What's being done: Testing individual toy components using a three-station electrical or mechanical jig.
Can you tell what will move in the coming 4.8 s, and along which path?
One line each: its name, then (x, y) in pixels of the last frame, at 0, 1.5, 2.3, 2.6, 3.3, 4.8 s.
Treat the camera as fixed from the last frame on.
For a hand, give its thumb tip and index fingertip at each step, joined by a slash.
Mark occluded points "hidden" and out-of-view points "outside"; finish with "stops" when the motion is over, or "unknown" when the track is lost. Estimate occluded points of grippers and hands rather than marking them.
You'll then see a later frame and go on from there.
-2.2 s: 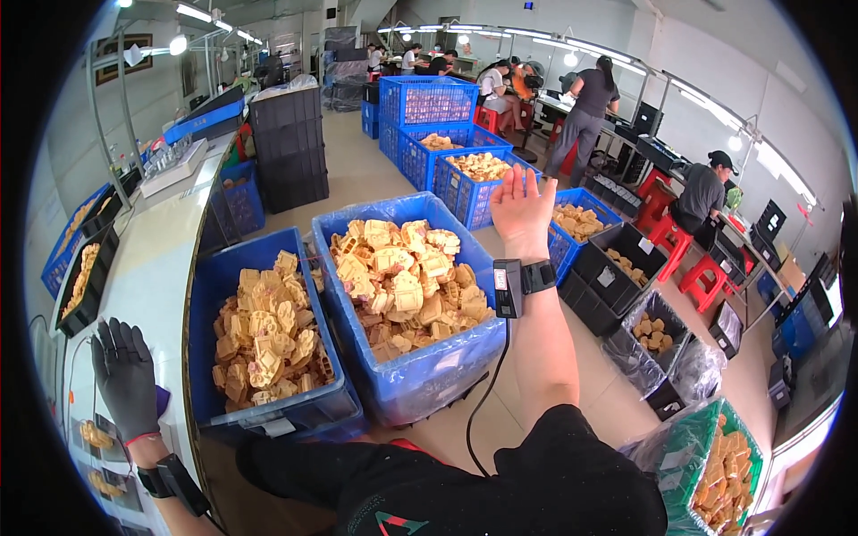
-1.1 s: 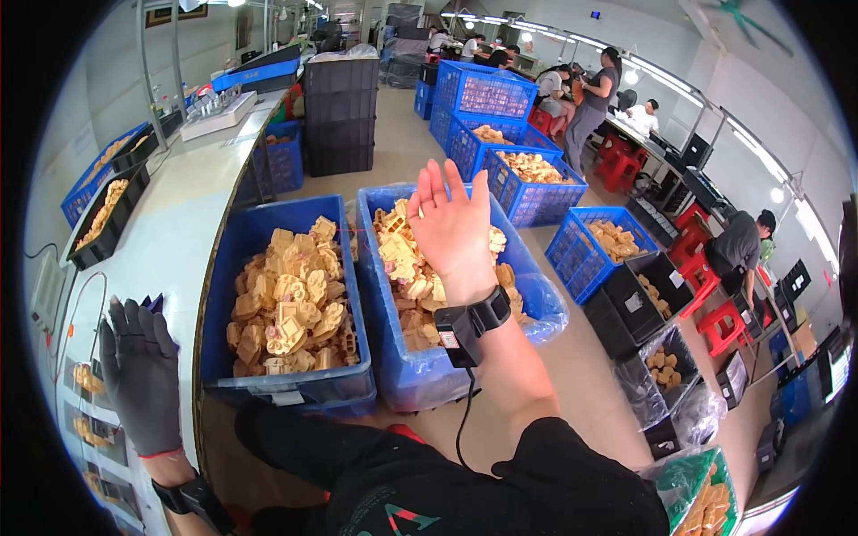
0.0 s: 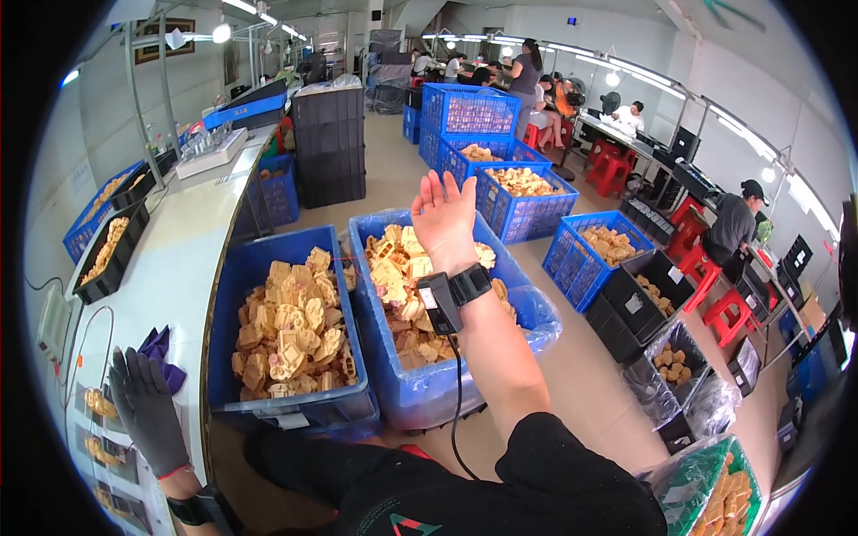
left hand: (116, 383)/(117, 356) (193, 500)/(175, 486) (194, 518)/(175, 511) (207, 535)/(186, 524) unknown
right hand: (470, 177)/(441, 172) (348, 409)/(347, 405) (339, 409)/(332, 397) (318, 437)/(314, 432) (167, 388)/(167, 390) (181, 356)/(171, 349)

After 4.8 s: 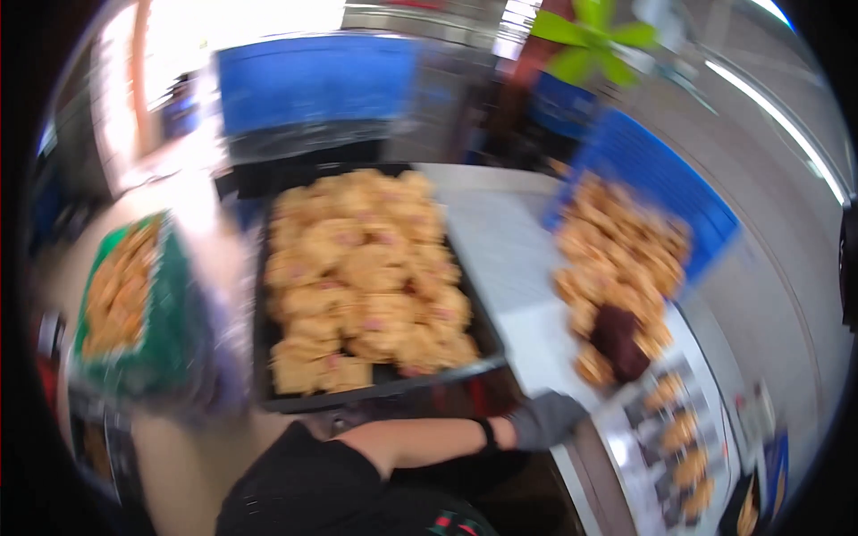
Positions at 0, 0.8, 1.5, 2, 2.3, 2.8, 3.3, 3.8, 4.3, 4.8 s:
left hand: (582, 435)/(588, 422) (570, 406)/(569, 388) (577, 389)/(582, 375) (563, 360)/(574, 350) (576, 389)/(589, 368) (559, 392)/(575, 376) (559, 400)/(587, 386) (560, 385)/(573, 370) (605, 429)/(622, 417) (607, 437)/(626, 424)

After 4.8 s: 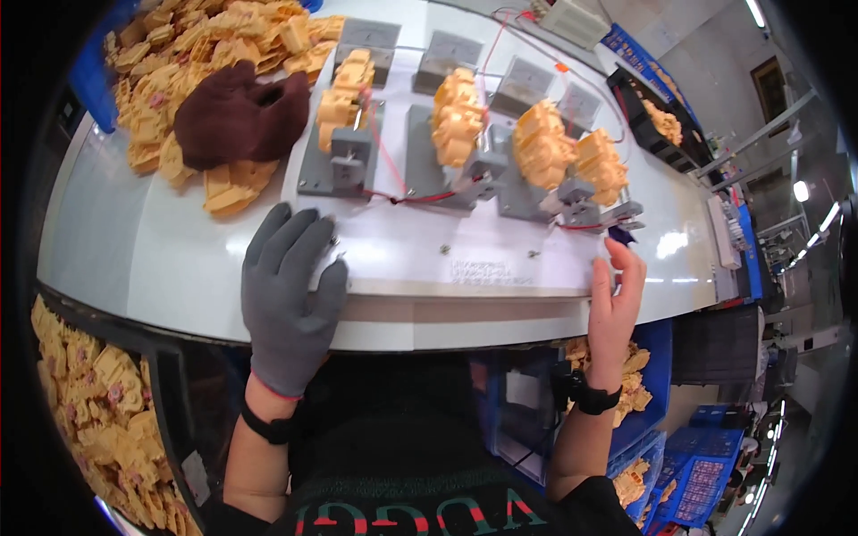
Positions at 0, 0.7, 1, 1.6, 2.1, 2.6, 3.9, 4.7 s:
left hand: (319, 268)/(315, 228) (298, 259)/(299, 226) (296, 271)/(292, 234) (317, 270)/(306, 235) (321, 275)/(313, 236) (328, 273)/(313, 236) (308, 289)/(285, 245) (264, 245)/(263, 230)
right hand: (587, 264)/(591, 253) (596, 260)/(600, 253) (516, 259)/(519, 250) (516, 238)/(524, 231) (517, 258)/(523, 242) (439, 255)/(441, 246) (449, 287)/(448, 276) (408, 261)/(419, 250)

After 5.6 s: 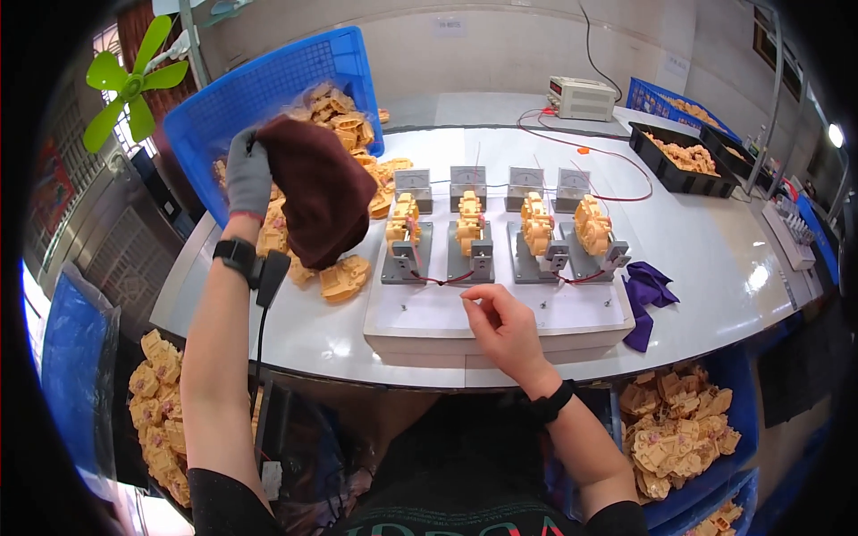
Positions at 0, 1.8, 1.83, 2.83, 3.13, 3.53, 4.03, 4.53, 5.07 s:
maroon cloth: (319, 188) (463, 50) (471, 57) (511, 154) stops
yellow toy gearbox: (345, 277) (353, 272) (356, 270) (343, 251) stops
left hand: (261, 140)/(263, 131) (354, 264)/(355, 229) (355, 275)/(358, 238) (344, 250)/(339, 229) (375, 324)/(369, 301) (401, 316)/(396, 300) (376, 322)/(378, 310) (397, 302)/(392, 305) (377, 306)/(376, 299)
right hand: (467, 307)/(467, 297) outside (476, 7)/outside (637, 299)/(633, 289) (618, 299)/(615, 294) (534, 328)/(531, 314) (473, 318)/(478, 302) (468, 317)/(480, 305) (478, 309)/(489, 297)

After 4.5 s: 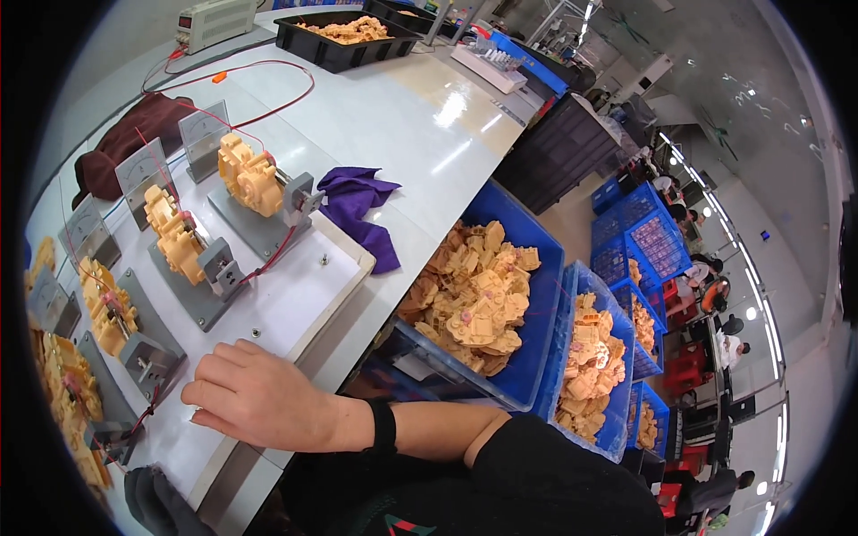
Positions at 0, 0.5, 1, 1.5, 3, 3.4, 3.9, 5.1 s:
left hand: (154, 475)/(155, 475) (149, 471)/(141, 461) (174, 463)/(164, 460) (173, 466)/(163, 463) (171, 468)/(154, 460) unknown
right hand: (206, 419)/(201, 401) (204, 407)/(198, 391) (240, 380)/(231, 375) (235, 372)/(228, 367) (155, 465)/(111, 404) (146, 463)/(103, 410) (159, 440)/(115, 396) (172, 487)/(128, 447)

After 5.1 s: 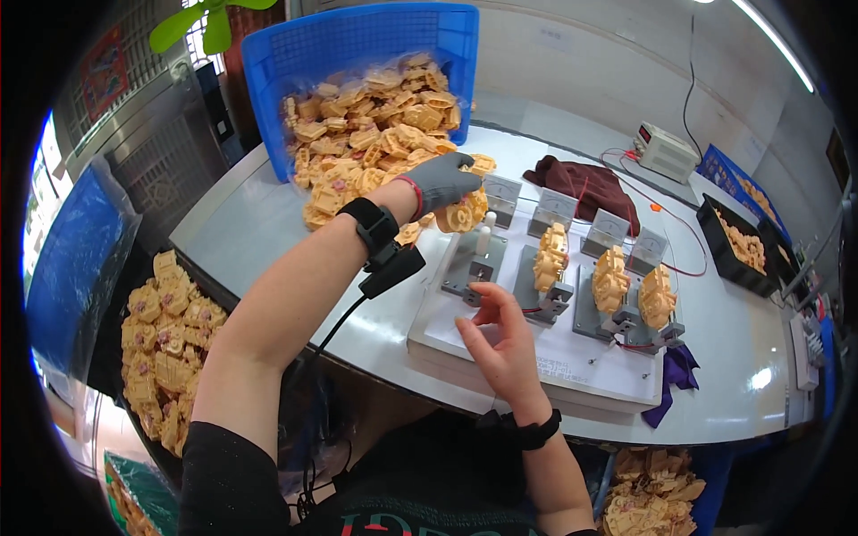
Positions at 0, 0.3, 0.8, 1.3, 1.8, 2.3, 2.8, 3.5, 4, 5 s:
yellow toy gearbox with red wire: (463, 204) (481, 234) (482, 229) (482, 229) (482, 229) (464, 243) (359, 254) hidden hidden hidden
left hand: (482, 182)/(474, 168) (508, 212)/(491, 197) (433, 232)/(413, 203) (426, 279)/(422, 248) (426, 274)/(430, 250) (469, 223)/(470, 215) (363, 254)/(371, 219) (435, 312)/(449, 279) (452, 355)/(455, 325) (443, 352)/(441, 326)
right hand: (458, 326)/(473, 289) (454, 324)/(472, 285) (457, 320)/(465, 315) (451, 319)/(459, 318) (467, 310)/(490, 276) (445, 319)/(451, 286) (489, 306)/(498, 266) (549, 358)/(560, 333) (535, 352)/(540, 347) (529, 348)/(535, 344)

